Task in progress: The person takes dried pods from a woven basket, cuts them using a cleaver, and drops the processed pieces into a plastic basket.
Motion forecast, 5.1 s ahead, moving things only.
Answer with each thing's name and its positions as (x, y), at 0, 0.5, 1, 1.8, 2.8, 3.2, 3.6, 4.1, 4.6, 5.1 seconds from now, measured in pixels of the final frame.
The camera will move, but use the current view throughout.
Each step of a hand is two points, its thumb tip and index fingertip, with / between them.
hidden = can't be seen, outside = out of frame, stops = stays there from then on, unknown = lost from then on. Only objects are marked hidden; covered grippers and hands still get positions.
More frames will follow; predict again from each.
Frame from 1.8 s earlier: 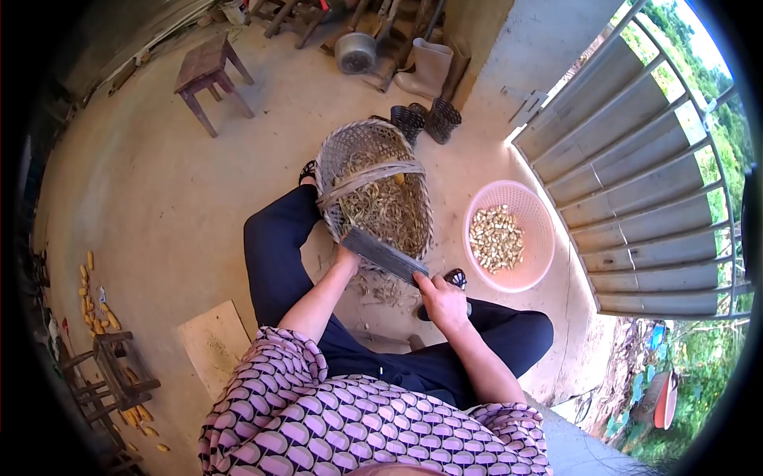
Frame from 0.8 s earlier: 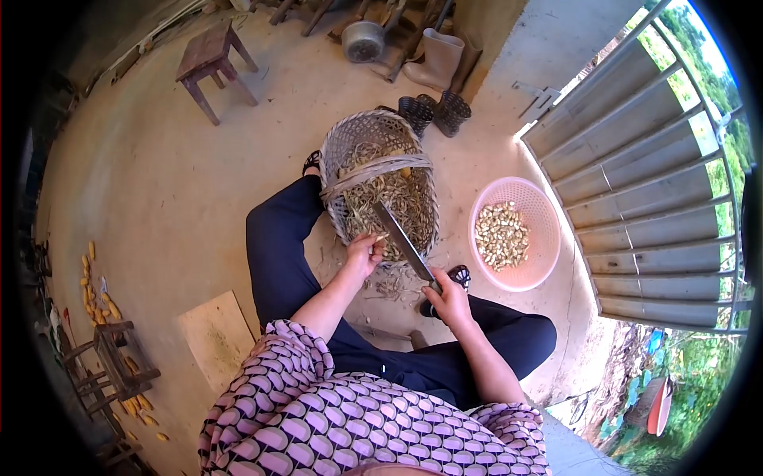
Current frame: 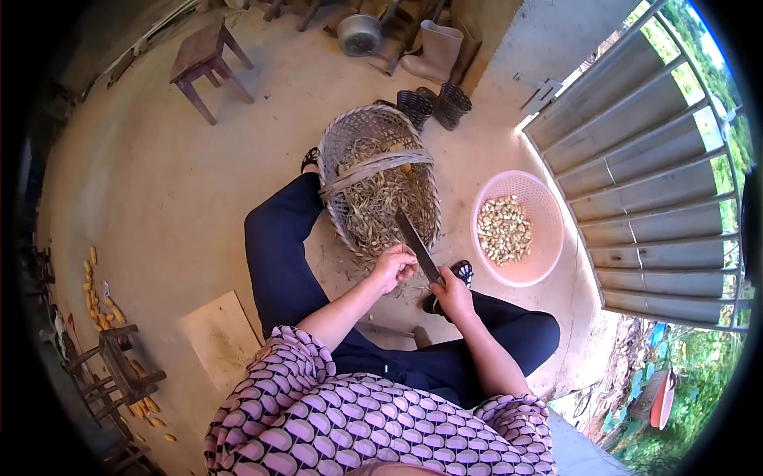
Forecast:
dark steel cleaver: (420, 248) (431, 232) (432, 225) (424, 230) (433, 228) (425, 226) (404, 237) (408, 247) (429, 231) (442, 211)
small pale dried pod: hidden hidden hidden (391, 219) (412, 241) (390, 234) (379, 229) (378, 227) (406, 245) (418, 256)
left hand: (413, 258)/(411, 256) (363, 210)/(365, 211) (363, 221)/(359, 217) (384, 219)/(385, 216) (408, 240)/(415, 231) (387, 230)/(384, 230) (379, 227)/(377, 223) (379, 226)/(375, 223) (401, 242)/(407, 238) (419, 243)/(428, 237)
right hand: (433, 286)/(439, 269) (441, 275)/(447, 260) (440, 264)/(444, 250) (437, 281)/(443, 263) (438, 272)/(445, 257) (435, 278)/(439, 263) (428, 285)/(434, 264) (434, 287)/(434, 268) (438, 277)/(444, 261) (432, 269)/(443, 250)

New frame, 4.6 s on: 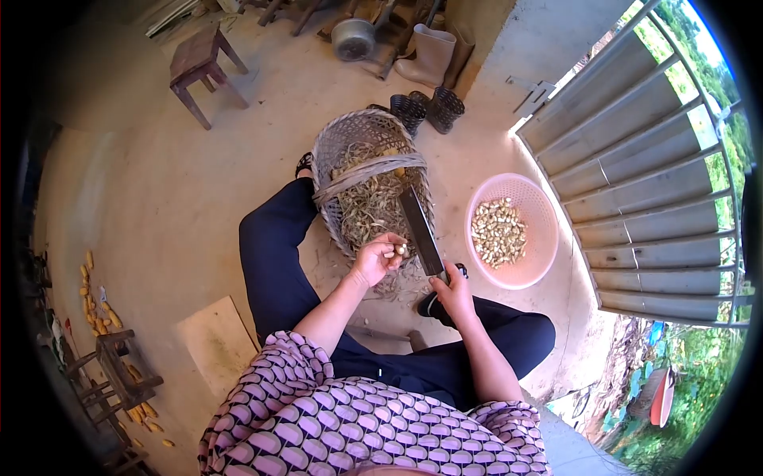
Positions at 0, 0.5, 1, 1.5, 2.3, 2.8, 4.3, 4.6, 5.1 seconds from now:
dark steel cleaver: (422, 234) (435, 215) (444, 216) (469, 218) (506, 205) (476, 202) (437, 219) (423, 225) (409, 233)
small pale dried pod: (399, 249) (412, 260) (422, 276) (402, 267) hidden hidden hidden hidden hidden
left hand: (394, 246)/(400, 242) (412, 247)/(421, 241) (428, 261)/(427, 243) (405, 252)/(414, 252) (377, 214)/(382, 209) (355, 196)/(353, 189) (385, 223)/(390, 221) (380, 220)/(394, 223) (388, 234)/(393, 234)
right hand: (432, 281)/(437, 264) (426, 273)/(436, 253) (435, 268)/(442, 253) (456, 268)/(463, 255) (483, 255)/(494, 243) (464, 251)/(473, 237) (440, 274)/(447, 254) (434, 281)/(440, 260) (429, 287)/(433, 266)

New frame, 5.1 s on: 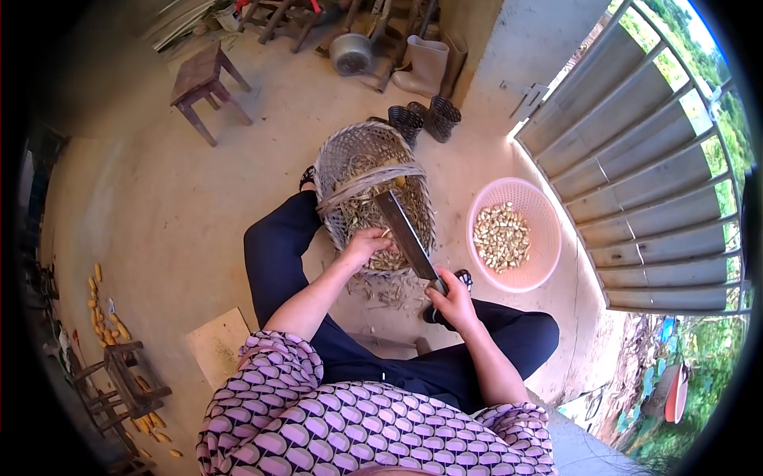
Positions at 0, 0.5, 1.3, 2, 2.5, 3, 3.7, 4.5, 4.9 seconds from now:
dark steel cleaver: (408, 238) (423, 231) (391, 253) (389, 254) (390, 253) (428, 235) (436, 222) (455, 220) (449, 220)
small pale dried pod: (385, 233) (382, 230) hidden hidden hidden (405, 244) (419, 262) (430, 268) (428, 266)
left hand: (388, 240)/(394, 240) (383, 237)/(389, 236) (367, 223)/(371, 225) (361, 223)/(368, 224) (363, 233)/(366, 230) (398, 257)/(401, 250) (415, 262)/(415, 261) (433, 275)/(435, 274) (422, 264)/(424, 264)
right hand: (429, 290)/(432, 269) (435, 287)/(440, 268) (435, 295)/(428, 275) (435, 292)/(425, 276) (431, 296)/(426, 276) (433, 283)/(439, 266) (428, 274)/(438, 258) (436, 271)/(450, 252) (432, 274)/(445, 255)

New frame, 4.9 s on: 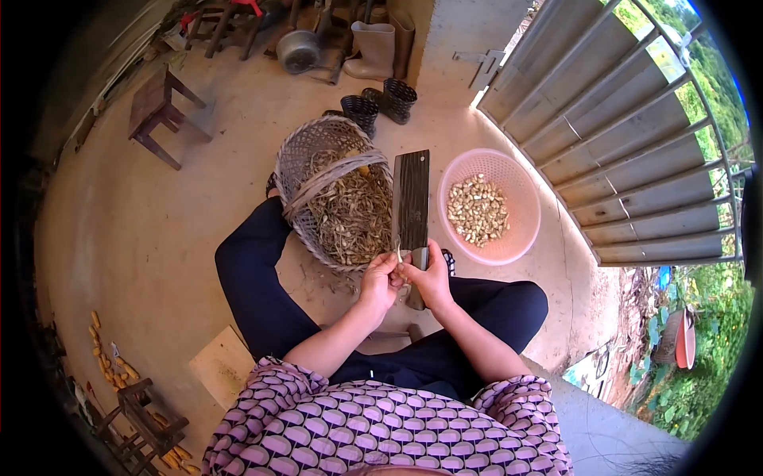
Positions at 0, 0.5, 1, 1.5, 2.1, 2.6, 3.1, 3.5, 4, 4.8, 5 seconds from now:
dark steel cleaver: (411, 206) (410, 207) (409, 210) (404, 209) (415, 206) (412, 202) (373, 230) (358, 247) (397, 221) (412, 205) (404, 204)
small pale dried pod: (398, 257) (397, 260) (403, 262) (393, 275) (398, 272) (401, 272) (357, 236) (342, 238) (355, 253) hidden hidden
left hand: (393, 255)/(395, 255) (389, 248)/(388, 253) (404, 250)/(397, 254) (402, 255)/(395, 245) (400, 261)/(402, 265) (399, 273)/(399, 271) (357, 236)/(353, 239) (340, 232)/(337, 234) (348, 246)/(357, 242) (351, 208)/(346, 206) (352, 212)/(344, 210)
right hand: (403, 265)/(414, 243) (400, 268)/(412, 243) (398, 270)/(412, 247) (403, 266)/(410, 241) (408, 262)/(418, 238) (407, 263)/(419, 236) (399, 286)/(402, 260) (395, 289)/(390, 264) (407, 268)/(407, 261) (414, 241)/(417, 235) (408, 239)/(411, 232)

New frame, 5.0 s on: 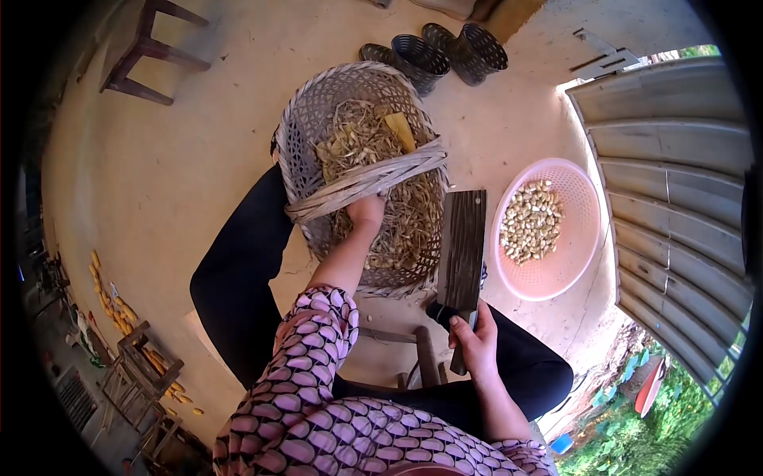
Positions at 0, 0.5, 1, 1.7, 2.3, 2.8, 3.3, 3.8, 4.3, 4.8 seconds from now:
dark steel cleaver: (461, 257) (467, 277) (464, 263) (464, 297) (466, 299) (468, 273) (464, 269) (468, 289) (430, 334) (379, 355)
small pale dried pod: hidden hidden hidden hidden hidden hidden hidden (399, 254) (380, 317) hidden
left hand: (381, 195)/(371, 189) (377, 203)/(377, 193) (378, 180)/(372, 165) (378, 235)/(376, 234) (343, 237)/(347, 234) (391, 248)/(397, 241) (388, 246)/(391, 233) (397, 263)/(403, 240) (373, 315)/(382, 313) (349, 289)/(362, 299)
right hand: (454, 318)/(460, 301) (454, 339)/(460, 322) (455, 324)/(462, 303) (451, 356)/(458, 335) (452, 350)/(457, 337) (459, 332)/(464, 315) (456, 329)/(461, 311) (455, 350)/(461, 328) (434, 387)/(447, 363) (427, 392)/(426, 386)

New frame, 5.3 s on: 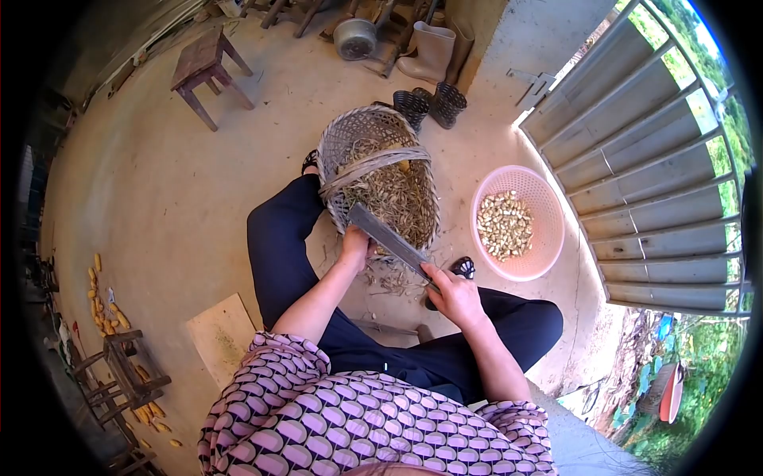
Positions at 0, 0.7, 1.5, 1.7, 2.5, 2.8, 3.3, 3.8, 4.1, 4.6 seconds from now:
dark steel cleaver: (391, 240) (436, 205) (441, 209) (438, 208) (437, 214) (427, 214) (378, 241) (407, 230) (452, 214) (446, 211)
small pale dried pod: hidden (419, 263) (428, 265) (418, 255) (422, 257) (388, 241) (386, 240) (384, 239) (383, 239) hidden
left hand: (367, 222)/(373, 227) (415, 262)/(417, 267) (424, 265)/(423, 268) (415, 257)/(414, 261) (428, 263)/(426, 256) (391, 241)/(383, 236) (377, 235)/(373, 227) (426, 284)/(415, 280) (377, 230)/(390, 230) (391, 240)/(396, 233)
right hand: (434, 290)/(428, 267) (429, 267)/(439, 242) (431, 267)/(442, 243) (434, 267)/(442, 242) (438, 263)/(438, 251) (434, 279)/(441, 252) (421, 293)/(416, 268) (428, 274)/(430, 253) (452, 260)/(456, 249) (448, 254)/(452, 241)

